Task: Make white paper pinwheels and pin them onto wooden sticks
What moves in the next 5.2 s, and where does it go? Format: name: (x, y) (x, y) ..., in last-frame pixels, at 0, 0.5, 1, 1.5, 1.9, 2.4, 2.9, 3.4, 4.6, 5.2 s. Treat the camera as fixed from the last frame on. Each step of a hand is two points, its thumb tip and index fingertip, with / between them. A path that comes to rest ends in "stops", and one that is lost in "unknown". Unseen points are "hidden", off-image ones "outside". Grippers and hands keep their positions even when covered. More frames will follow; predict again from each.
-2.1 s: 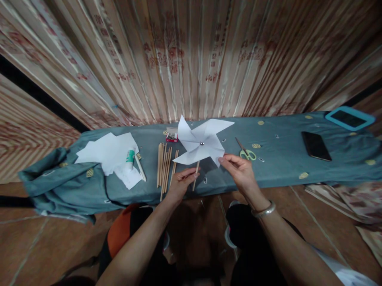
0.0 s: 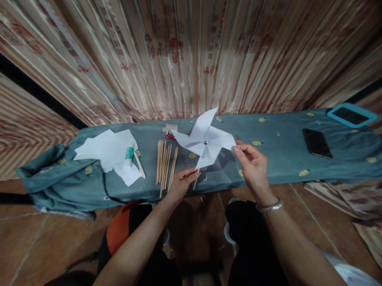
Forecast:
white paper pinwheel on a wooden stick: (205, 145) (202, 143) (199, 141) (199, 141) (200, 141) (200, 142) (198, 141) (204, 143) (197, 140) (198, 140)
right hand: (233, 148)/(233, 150) (225, 154)/(225, 157) (214, 160)/(216, 166) (203, 166)/(206, 172) (200, 168)/(202, 171) (199, 168)/(200, 171) (236, 147)/(236, 150) (234, 150)/(234, 150) (209, 166)/(212, 169) (200, 170)/(205, 174)

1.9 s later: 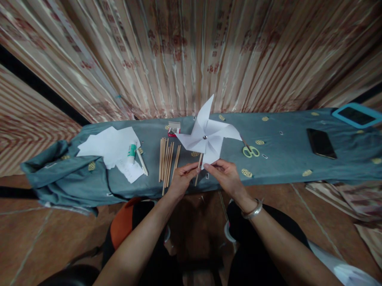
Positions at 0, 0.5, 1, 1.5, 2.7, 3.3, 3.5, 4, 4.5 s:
white paper pinwheel on a wooden stick: (204, 139) (204, 139) (202, 139) (208, 141) (201, 137) (203, 137) (204, 138) (201, 136) (199, 131)
right hand: (203, 166)/(205, 169) (202, 165)/(203, 169) (240, 146)/(240, 149) (237, 149)/(238, 149) (212, 164)/(215, 168) (204, 168)/(208, 172) (202, 167)/(205, 172) (198, 173)/(201, 177) (197, 173)/(197, 177)

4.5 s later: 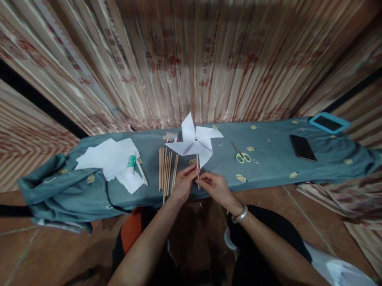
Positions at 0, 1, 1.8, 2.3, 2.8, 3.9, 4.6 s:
white paper pinwheel on a wooden stick: (196, 141) (263, 127) (263, 128) stops
square white paper sheet: hidden hidden hidden hidden (117, 155) (113, 157) (153, 144)
left hand: (201, 170)/(198, 165) (198, 169)/(195, 163) (197, 170)/(194, 165) (198, 175)/(198, 173) (185, 175)/(191, 181) (146, 179)/(144, 169) (151, 177)/(145, 163)
right hand: (196, 180)/(196, 184) (269, 152)/(270, 155) unknown

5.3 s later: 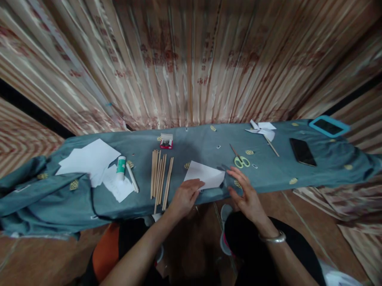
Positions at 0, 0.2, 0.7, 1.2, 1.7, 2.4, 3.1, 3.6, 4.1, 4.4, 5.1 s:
square white paper sheet: (204, 175) (206, 175) (198, 172) (197, 173) (197, 174) (205, 179) (208, 178) (226, 173) (217, 180) (212, 184) (203, 177)
left hand: (199, 190)/(205, 185) (201, 190)/(206, 185) (204, 205)/(208, 189) (201, 210)/(202, 190) (201, 210)/(202, 190) (189, 212)/(197, 194) (189, 214)/(194, 193) (212, 193)/(222, 179) (202, 190)/(205, 190) (195, 195)/(200, 194) (198, 198)/(207, 186)
right hand: (228, 186)/(226, 173) (222, 185)/(220, 182) (211, 171)/(210, 171) (209, 171)/(209, 171) (208, 172)/(212, 162) (224, 172)/(225, 163) (221, 172)/(220, 172) (225, 187)/(223, 189) (231, 185)/(219, 176) (224, 186)/(217, 186) (218, 179)/(217, 182)

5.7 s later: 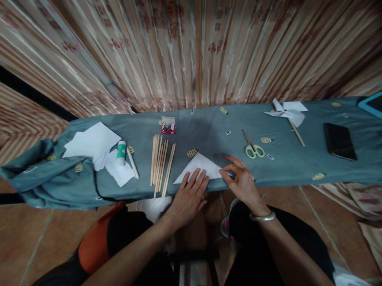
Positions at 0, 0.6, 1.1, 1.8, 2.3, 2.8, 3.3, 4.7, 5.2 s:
square white paper sheet: (199, 168) (199, 168) (199, 167) (202, 167) (202, 170) (202, 168) (204, 160) (207, 153) (201, 128)
scissors with light green handles: (252, 147) (252, 147) (252, 147) (252, 147) (252, 147) (252, 147) (252, 147) (250, 147) (240, 149)
right hand: (221, 170)/(222, 173) (220, 168)/(221, 171) (220, 168)/(220, 169) (231, 173)/(233, 163) (231, 172)/(227, 165) (222, 172)/(221, 169) (227, 168)/(225, 167) (251, 154)/(248, 150) (237, 150)/(240, 148)

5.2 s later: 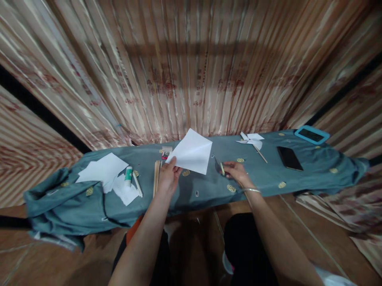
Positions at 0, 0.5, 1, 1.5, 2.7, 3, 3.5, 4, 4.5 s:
square white paper sheet: (192, 152) (175, 147) (187, 150) (188, 151) (190, 153) (192, 154) (192, 154) (195, 156) (195, 155)
scissors with light green handles: (222, 167) (204, 184) (207, 185) stops
left hand: (175, 157)/(175, 155) (161, 154)/(161, 154) (173, 155)/(173, 155) (175, 156)/(174, 157) (177, 157)/(177, 159) (179, 158)/(179, 159) (179, 158)/(179, 159) (182, 159)/(181, 161) (183, 159)/(182, 162)
right hand: (220, 167)/(222, 166) (205, 184)/(197, 182) (206, 190)/(198, 184) (206, 190)/(199, 184) (203, 190)/(198, 186) (203, 190)/(199, 185) stops

